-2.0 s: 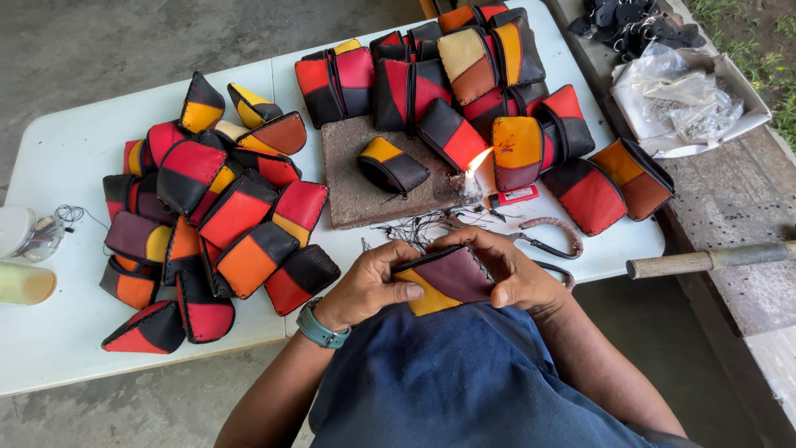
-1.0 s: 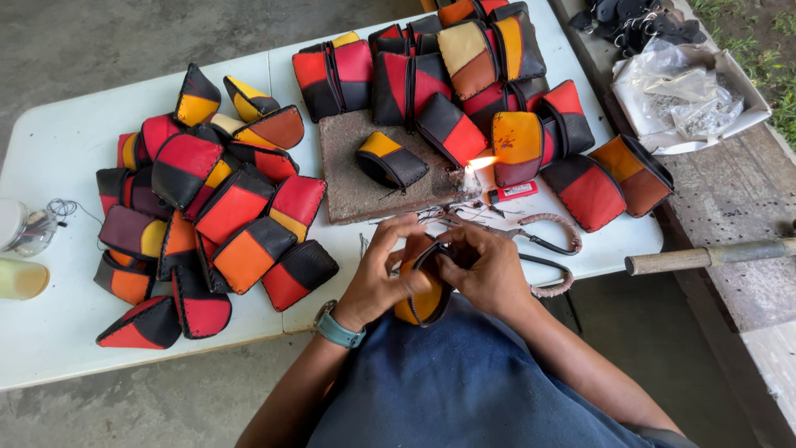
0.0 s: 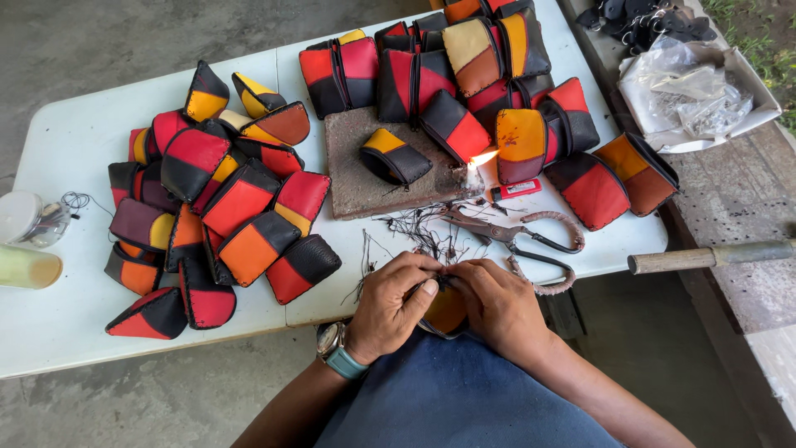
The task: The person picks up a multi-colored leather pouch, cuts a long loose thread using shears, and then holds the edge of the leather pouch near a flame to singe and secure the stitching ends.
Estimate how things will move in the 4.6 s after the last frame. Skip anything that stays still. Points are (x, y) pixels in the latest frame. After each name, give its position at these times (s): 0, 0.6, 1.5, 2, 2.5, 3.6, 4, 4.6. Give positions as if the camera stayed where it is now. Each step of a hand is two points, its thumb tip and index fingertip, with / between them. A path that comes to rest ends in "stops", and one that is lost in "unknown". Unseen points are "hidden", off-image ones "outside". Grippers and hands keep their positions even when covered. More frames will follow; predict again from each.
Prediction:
purple, yellow and brown leather pouch: (444, 305) (444, 291) (439, 296) (439, 301) (438, 309) (405, 240) (412, 246) (413, 244)
metal shears with wrapped handles: (504, 233) (504, 233) (504, 233) (504, 233) (504, 233) (527, 287) (497, 282) (493, 278)
left hand: (435, 282)/(438, 277) (433, 286)/(438, 250) (424, 267)/(433, 277) (445, 249)/(458, 256) (433, 261)/(453, 263) (418, 199)/(430, 202) (440, 203)/(441, 210) (446, 195)/(439, 205)
right hand: (456, 285)/(451, 267) (461, 288)/(465, 262) (458, 273)/(454, 280) (454, 286)/(450, 268) (445, 289)/(450, 276) (516, 324)/(524, 299) (505, 293)/(494, 290) (494, 288)/(503, 317)

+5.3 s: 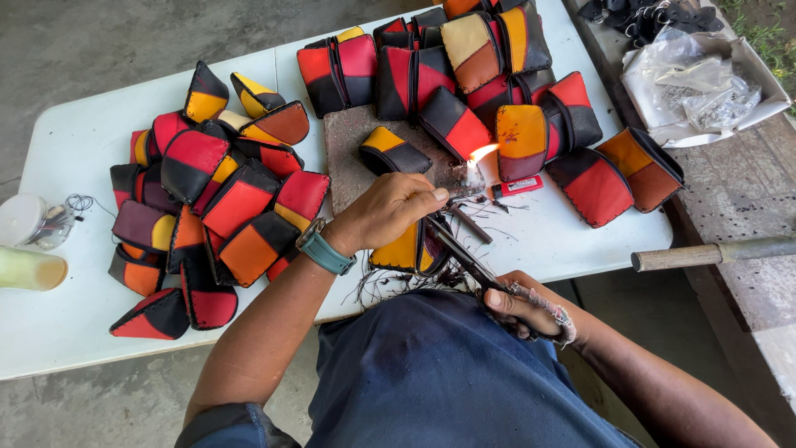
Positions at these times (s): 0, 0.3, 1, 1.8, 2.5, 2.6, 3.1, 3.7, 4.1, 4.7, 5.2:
purple, yellow and brown leather pouch: (409, 246) (407, 238) (412, 225) (444, 236) (440, 217) (438, 222) (435, 213) (435, 208) (435, 190) (438, 179) (439, 177)
metal shears with wrapped handles: (489, 279) (503, 287) (529, 247) (528, 235) stops
left hand: (444, 195)/(433, 210) (432, 187)/(426, 199) (427, 253)/(407, 167) (470, 296)/(436, 208) (439, 228)/(404, 181) (436, 233)/(419, 164) (440, 199)/(438, 184) (436, 185)/(444, 185) (443, 177)/(448, 173) (450, 167)/(450, 168) (451, 167)/(457, 157)
right hand: (491, 296)/(504, 317) (494, 314)/(506, 301) (552, 276)/(544, 236) (474, 232)/(456, 224) (446, 266)/(462, 199) (448, 269)/(458, 204) (435, 252)/(460, 195) (429, 244)/(454, 194) (431, 221)/(444, 182) (434, 206)/(441, 176) (432, 203)/(438, 176)

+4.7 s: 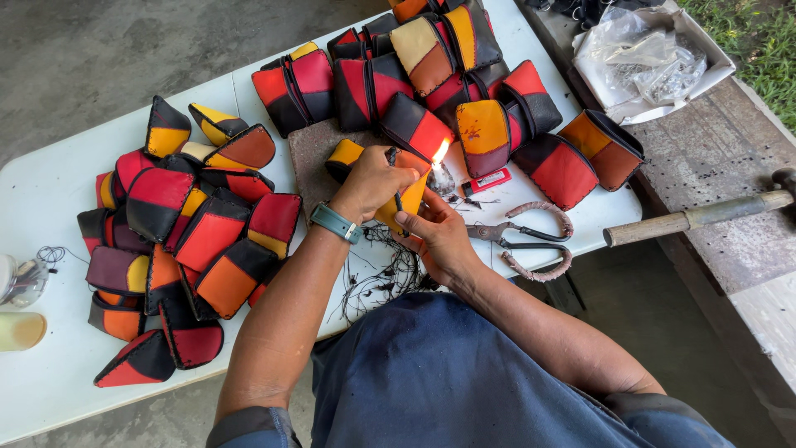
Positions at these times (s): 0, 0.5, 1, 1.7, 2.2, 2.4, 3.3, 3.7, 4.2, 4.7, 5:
purple, yellow and brown leather pouch: (404, 188) (405, 185) (404, 186) (407, 186) (389, 208) (388, 213) (368, 209) (379, 217) (385, 224) (405, 200) (414, 189)
left hand: (414, 174)/(415, 175) (415, 174)/(420, 164) (412, 177)/(420, 171) (413, 177)/(421, 171) (385, 176)/(401, 175) (382, 185)/(390, 179) (350, 193)/(363, 173) (366, 220)/(374, 183) (383, 205)/(378, 198) (406, 175)/(403, 173) (417, 168)/(423, 155)
right hand: (403, 216)/(407, 183) (401, 213)/(405, 184) (397, 219)/(404, 185) (401, 218)/(408, 184) (389, 246)/(408, 188) (389, 252)/(410, 186) (395, 245)/(397, 204) (414, 227)/(403, 196) (409, 216)/(393, 224) (427, 194)/(407, 202) (437, 185)/(417, 196)

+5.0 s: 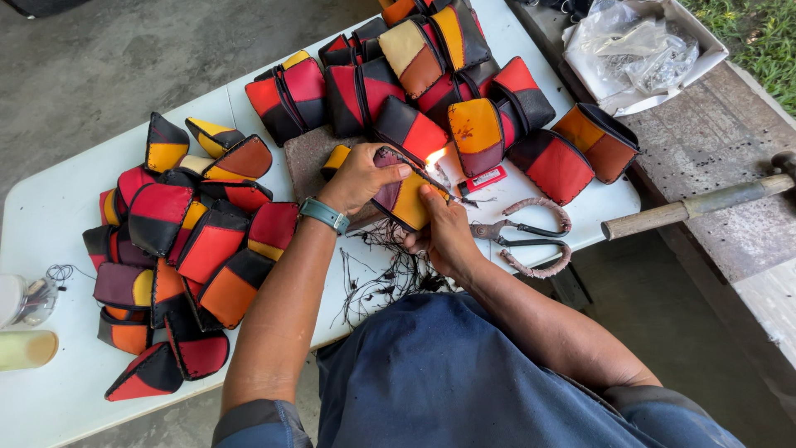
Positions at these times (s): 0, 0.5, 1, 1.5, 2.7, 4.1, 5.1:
purple, yellow and brown leather pouch: (405, 192) (408, 189) (409, 190) (407, 196) (390, 204) (385, 215) (397, 226)
left hand: (407, 171)/(412, 157) (413, 167)/(418, 153) (410, 170)/(412, 159) (405, 184)/(407, 173) (365, 245)/(339, 169) (383, 218)/(377, 179) (396, 206)/(378, 198)
right hand: (428, 187)/(410, 199) (435, 184)/(417, 196) (432, 185)/(416, 200) (424, 200)/(414, 199) (409, 230)/(406, 191) (400, 241)/(403, 194) (388, 260)/(401, 204)

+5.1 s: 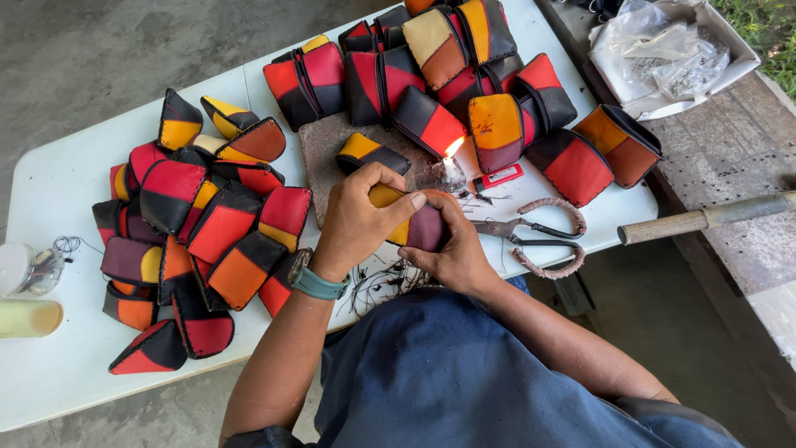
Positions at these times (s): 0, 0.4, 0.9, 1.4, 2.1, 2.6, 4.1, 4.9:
purple, yellow and brown leather pouch: (413, 219) (411, 216) (417, 212) (416, 222) (422, 188) (422, 182) (420, 184) (397, 204)
left hand: (414, 198)/(397, 190) (402, 245)/(402, 180) (416, 235)/(418, 188) (417, 236)/(411, 206) (430, 188)/(438, 180) (430, 184)/(441, 175) (426, 184)/(438, 173) (408, 178)/(408, 187)
right hand: (402, 253)/(418, 197) (406, 254)/(433, 188) (413, 246)/(425, 199) (415, 246)/(413, 212) (416, 210)/(424, 189) (415, 203)/(425, 183) (413, 207)/(421, 187) (398, 227)/(405, 206)

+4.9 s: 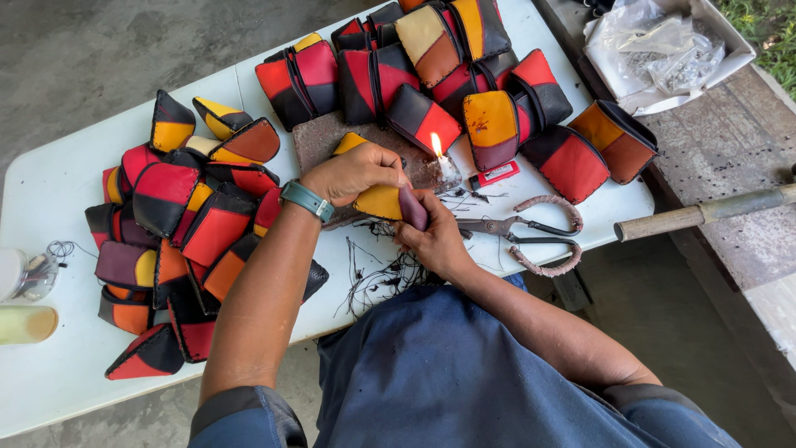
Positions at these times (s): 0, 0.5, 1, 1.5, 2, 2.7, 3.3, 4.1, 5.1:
purple, yellow and brown leather pouch: (393, 203) (390, 208) (377, 215) (374, 218) (367, 201) (365, 218) (359, 217) (279, 183) (256, 165)
black and yellow leather pouch: (351, 144) (351, 144) (351, 144) (351, 144) (351, 144) (351, 144) (351, 144) (351, 144) (366, 208)
left hand: (403, 176)/(404, 185) (373, 245)/(366, 172) (364, 219)/(361, 198) (336, 196)/(359, 201) (335, 202)/(360, 211) (339, 201)/(375, 189) (337, 206)/(357, 198) (285, 186)/(258, 159) (338, 203)/(323, 162)
right hand: (394, 225)/(401, 204) (406, 240)/(403, 202) (405, 251)/(393, 186) (439, 200)/(400, 201) (396, 224)/(393, 176) (392, 220)/(374, 185) (378, 242)/(393, 196) (371, 240)/(370, 218) (385, 250)/(387, 194)

